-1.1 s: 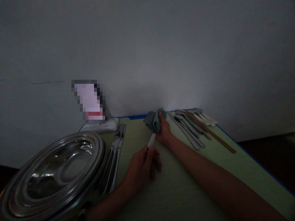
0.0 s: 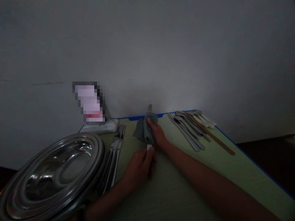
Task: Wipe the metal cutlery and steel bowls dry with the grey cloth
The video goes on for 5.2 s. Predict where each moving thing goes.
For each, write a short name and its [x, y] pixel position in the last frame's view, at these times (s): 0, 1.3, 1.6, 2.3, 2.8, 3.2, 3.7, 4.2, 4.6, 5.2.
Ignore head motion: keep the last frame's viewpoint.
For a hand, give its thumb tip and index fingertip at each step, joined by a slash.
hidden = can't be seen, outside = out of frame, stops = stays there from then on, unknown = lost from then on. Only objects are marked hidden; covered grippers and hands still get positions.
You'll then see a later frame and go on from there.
grey cloth: [145, 128] [148, 110] [148, 115] [149, 132] [154, 141] stops
steel table knife: [149, 144] [148, 132] [147, 141] [145, 119] [158, 127] [181, 125] [183, 131] [181, 129] [180, 129] [179, 130]
left hand: [155, 147]/[157, 164] [153, 147]/[155, 156] [152, 147]/[154, 155] [148, 143]/[150, 153] [156, 152]/[157, 159] [156, 157]/[161, 154] [155, 159]/[162, 149] stops
right hand: [147, 119]/[143, 124] [149, 105]/[147, 107] unknown

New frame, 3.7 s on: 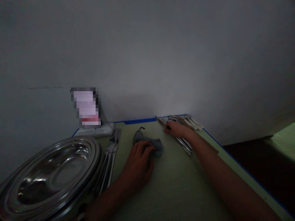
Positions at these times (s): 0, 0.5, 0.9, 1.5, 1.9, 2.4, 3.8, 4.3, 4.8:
grey cloth: [147, 141] [147, 141] [147, 141] [147, 141] [147, 141] [138, 155] [153, 142] stops
left hand: [149, 159]/[156, 150] [149, 160]/[156, 152] [148, 161]/[155, 152] [149, 161]/[156, 152] [144, 159]/[147, 149] [133, 163]/[125, 152] [138, 139]/[135, 134] unknown
right hand: [165, 131]/[166, 131] [168, 129]/[166, 120] [169, 128]/[166, 121] [171, 134]/[171, 129] [156, 136]/[160, 136] [143, 151]/[145, 144] [150, 137]/[152, 134] stops

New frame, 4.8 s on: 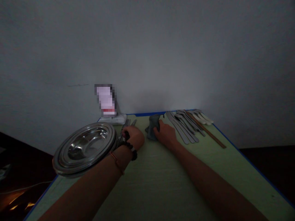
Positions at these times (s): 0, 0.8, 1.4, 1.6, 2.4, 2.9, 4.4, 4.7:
grey cloth: [153, 128] [164, 123] [156, 123] [154, 124] [155, 123] [156, 126] [165, 120] [165, 121]
steel table knife: hidden [141, 140] [139, 138] [138, 138] [144, 143] [145, 144] [155, 138] [153, 134]
left hand: [140, 134]/[136, 130] [140, 127]/[144, 130] [145, 127]/[145, 128] [144, 127]/[143, 131] [149, 134]/[148, 125] [148, 131]/[149, 124] [154, 141]/[156, 141] [152, 137]/[153, 136]
right hand: [155, 127]/[158, 125] [171, 117]/[163, 119] [160, 127]/[158, 125] [158, 132]/[158, 125] [165, 118]/[158, 119] [162, 124]/[158, 123] [169, 121]/[166, 118] [167, 121]/[166, 118]

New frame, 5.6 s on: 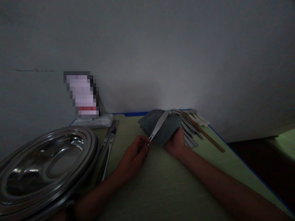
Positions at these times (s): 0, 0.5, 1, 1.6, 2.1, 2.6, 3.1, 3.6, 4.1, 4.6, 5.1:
grey cloth: [160, 126] [158, 128] [159, 129] [160, 128] [159, 127] [158, 128] [160, 127] [165, 128] [163, 127] [148, 126] [139, 125]
steel table knife: [150, 141] [149, 141] [152, 143] [152, 143] [152, 143] [151, 142] [153, 142] [161, 149] [161, 150] [143, 139] [135, 140]
left hand: [148, 146]/[150, 144] [148, 146]/[150, 144] [150, 148]/[152, 148] [150, 148]/[151, 148] [151, 148]/[152, 148] [150, 147]/[151, 146] [151, 145]/[152, 150] [160, 194]/[164, 172] [164, 191]/[169, 175] [143, 147]/[143, 161] [139, 139]/[134, 139]
right hand: [170, 120]/[162, 116] [164, 124]/[161, 121] [160, 122]/[156, 122] [162, 120]/[158, 121] [164, 121]/[160, 121] [161, 122]/[158, 121] [164, 121]/[157, 120] [167, 122]/[163, 120] [164, 121]/[159, 123] [154, 119]/[150, 123] [143, 118]/[140, 122]

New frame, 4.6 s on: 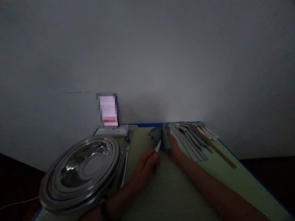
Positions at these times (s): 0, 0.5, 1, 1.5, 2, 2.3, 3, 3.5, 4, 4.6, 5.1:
grey cloth: [160, 136] [152, 135] [153, 135] [167, 132] [159, 134] [165, 132] [161, 138] [161, 133] [154, 134] [155, 132] [152, 130]
steel table knife: [158, 148] [150, 149] [152, 147] [161, 148] [156, 148] [160, 147] [157, 151] [159, 146] [153, 142] stops
left hand: [159, 155]/[158, 167] [154, 148]/[149, 148] [157, 148]/[157, 151] [163, 158]/[163, 160] [160, 152]/[161, 154] [162, 155]/[164, 155] [162, 154]/[161, 156] [161, 151]/[161, 156] [155, 145]/[156, 147] [155, 146]/[156, 147] [157, 147]/[158, 147]
right hand: [166, 130]/[162, 133] [156, 129]/[153, 132] [157, 128]/[155, 130] [168, 125]/[165, 127] [160, 125]/[155, 130] [163, 126]/[164, 127] [160, 130]/[158, 133] [166, 125]/[160, 126] [163, 124]/[155, 126] [163, 126]/[158, 126] [163, 124]/[156, 123]

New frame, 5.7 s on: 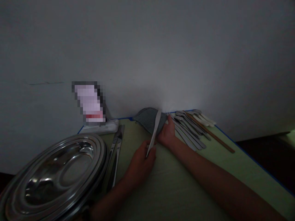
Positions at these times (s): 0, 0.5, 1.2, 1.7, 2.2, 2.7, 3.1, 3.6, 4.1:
grey cloth: [150, 121] [155, 119] [158, 124] [171, 122] [169, 121] [177, 108] [183, 102] [175, 105] [182, 101]
steel table knife: [153, 140] [150, 138] [152, 143] [160, 139] [156, 139] [166, 132] [170, 127] [165, 131] [169, 124]
left hand: [156, 148]/[157, 145] [152, 144]/[151, 141] [156, 148]/[157, 146] [159, 148]/[161, 152] [145, 141]/[154, 149] [157, 147]/[164, 153] [159, 148]/[163, 157] [159, 148]/[162, 158] [157, 146]/[161, 156]
right hand: [167, 115]/[154, 113] [169, 116]/[161, 113] [159, 115]/[158, 117] [176, 110]/[175, 116] [177, 106]/[171, 114] [184, 91]/[178, 99] [193, 82]/[186, 94] [186, 82]/[177, 99] [198, 80]/[180, 82]

